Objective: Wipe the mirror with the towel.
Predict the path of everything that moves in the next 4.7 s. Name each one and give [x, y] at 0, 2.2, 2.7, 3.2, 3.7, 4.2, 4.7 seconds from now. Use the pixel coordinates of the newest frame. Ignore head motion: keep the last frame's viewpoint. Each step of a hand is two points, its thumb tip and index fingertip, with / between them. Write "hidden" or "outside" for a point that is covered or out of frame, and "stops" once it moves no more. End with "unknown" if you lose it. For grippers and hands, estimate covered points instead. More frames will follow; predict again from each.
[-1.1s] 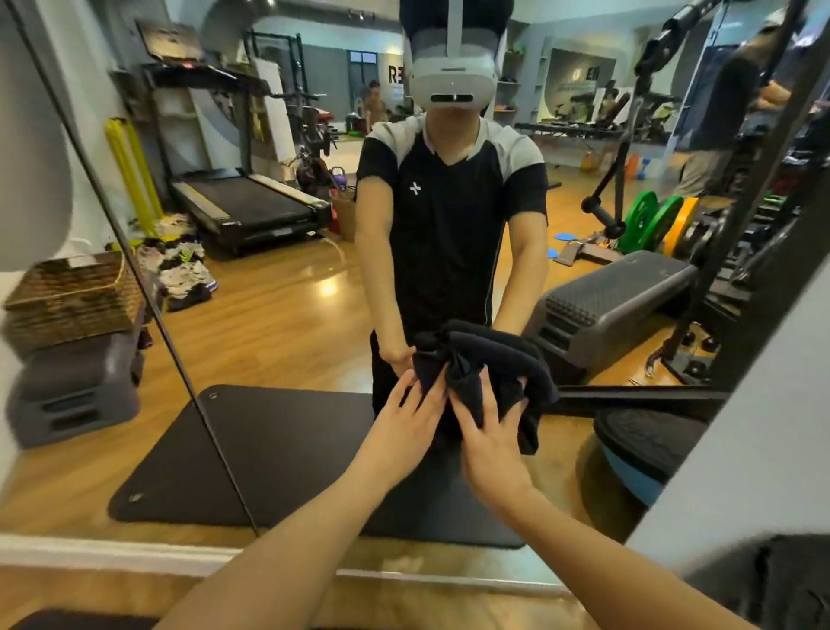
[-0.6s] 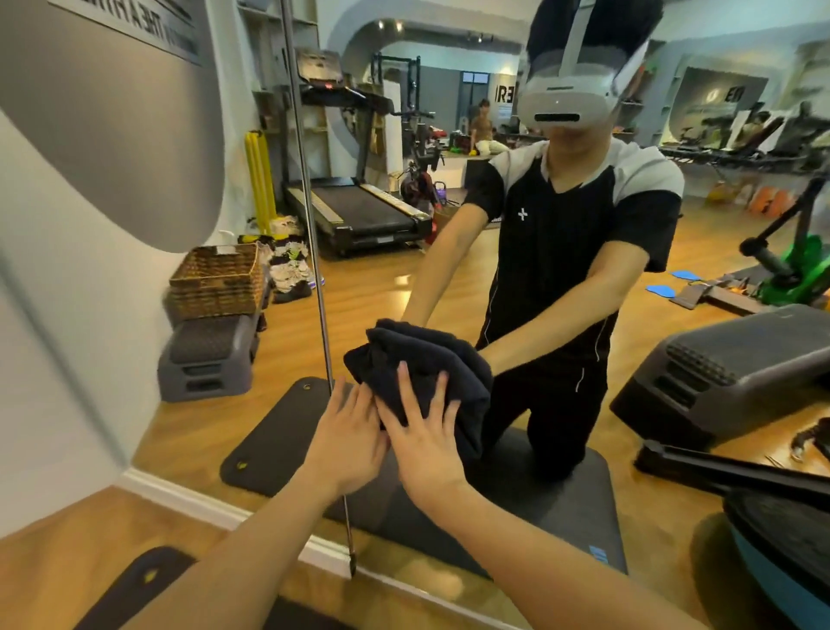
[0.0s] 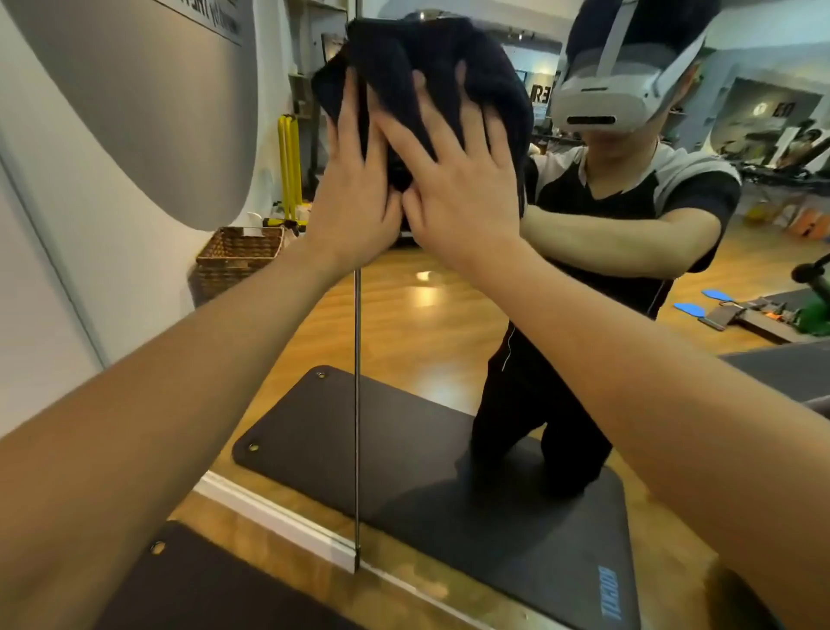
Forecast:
dark navy towel: [425, 97] hidden [759, 579] outside outside [711, 629] [533, 547]

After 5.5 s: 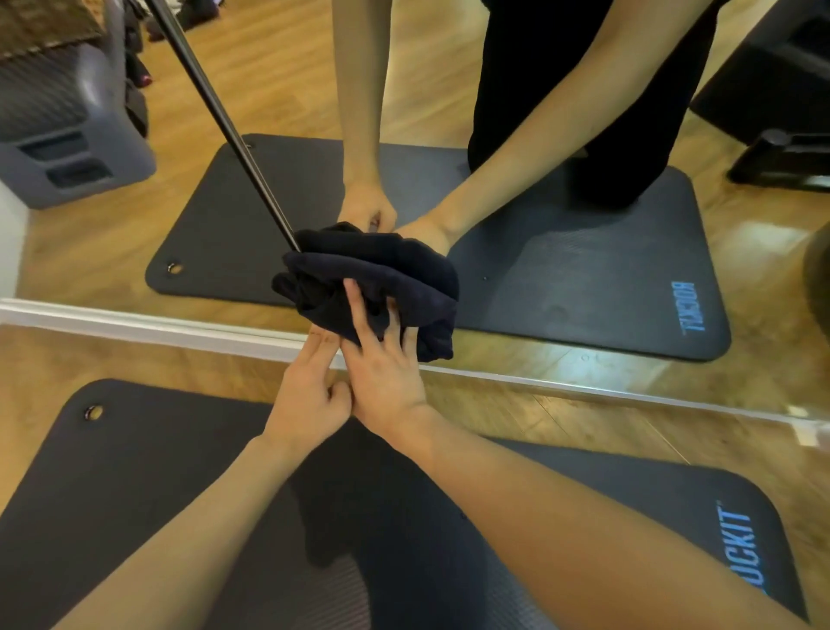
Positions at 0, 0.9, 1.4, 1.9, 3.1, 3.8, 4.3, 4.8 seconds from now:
dark navy towel: [372, 290] [772, 323] outside outside [545, 360] [416, 357] [619, 393] outside
left hand: [336, 385]/[352, 325] [743, 429]/[754, 339] unknown
right hand: [353, 367]/[335, 306] [721, 384]/[755, 324] unknown

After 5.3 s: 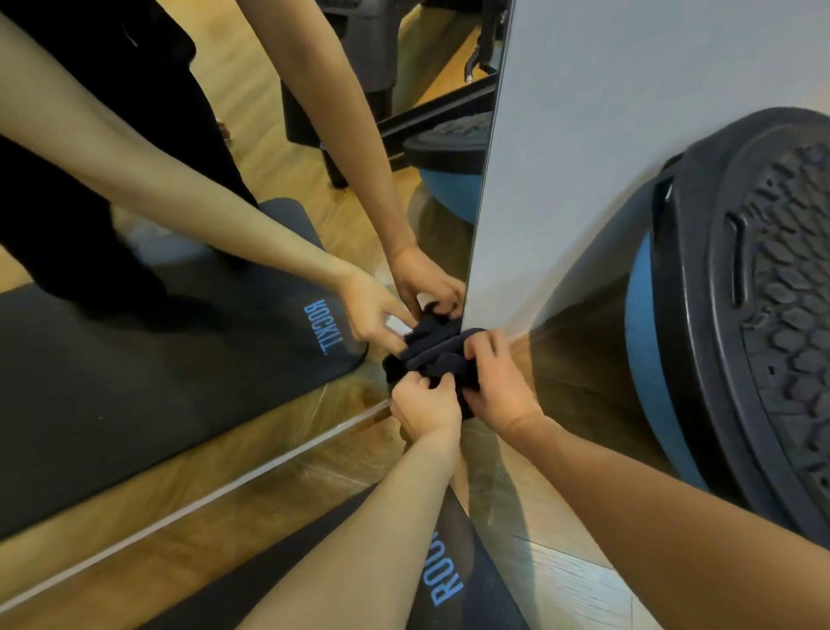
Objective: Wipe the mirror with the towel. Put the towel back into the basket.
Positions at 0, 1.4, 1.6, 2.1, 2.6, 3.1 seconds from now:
dark navy towel: [441, 366] outside outside hidden hidden hidden
left hand: [448, 378]/[439, 381] outside outside unknown
right hand: [465, 387]/[461, 356] [15, 428]/outside outside unknown

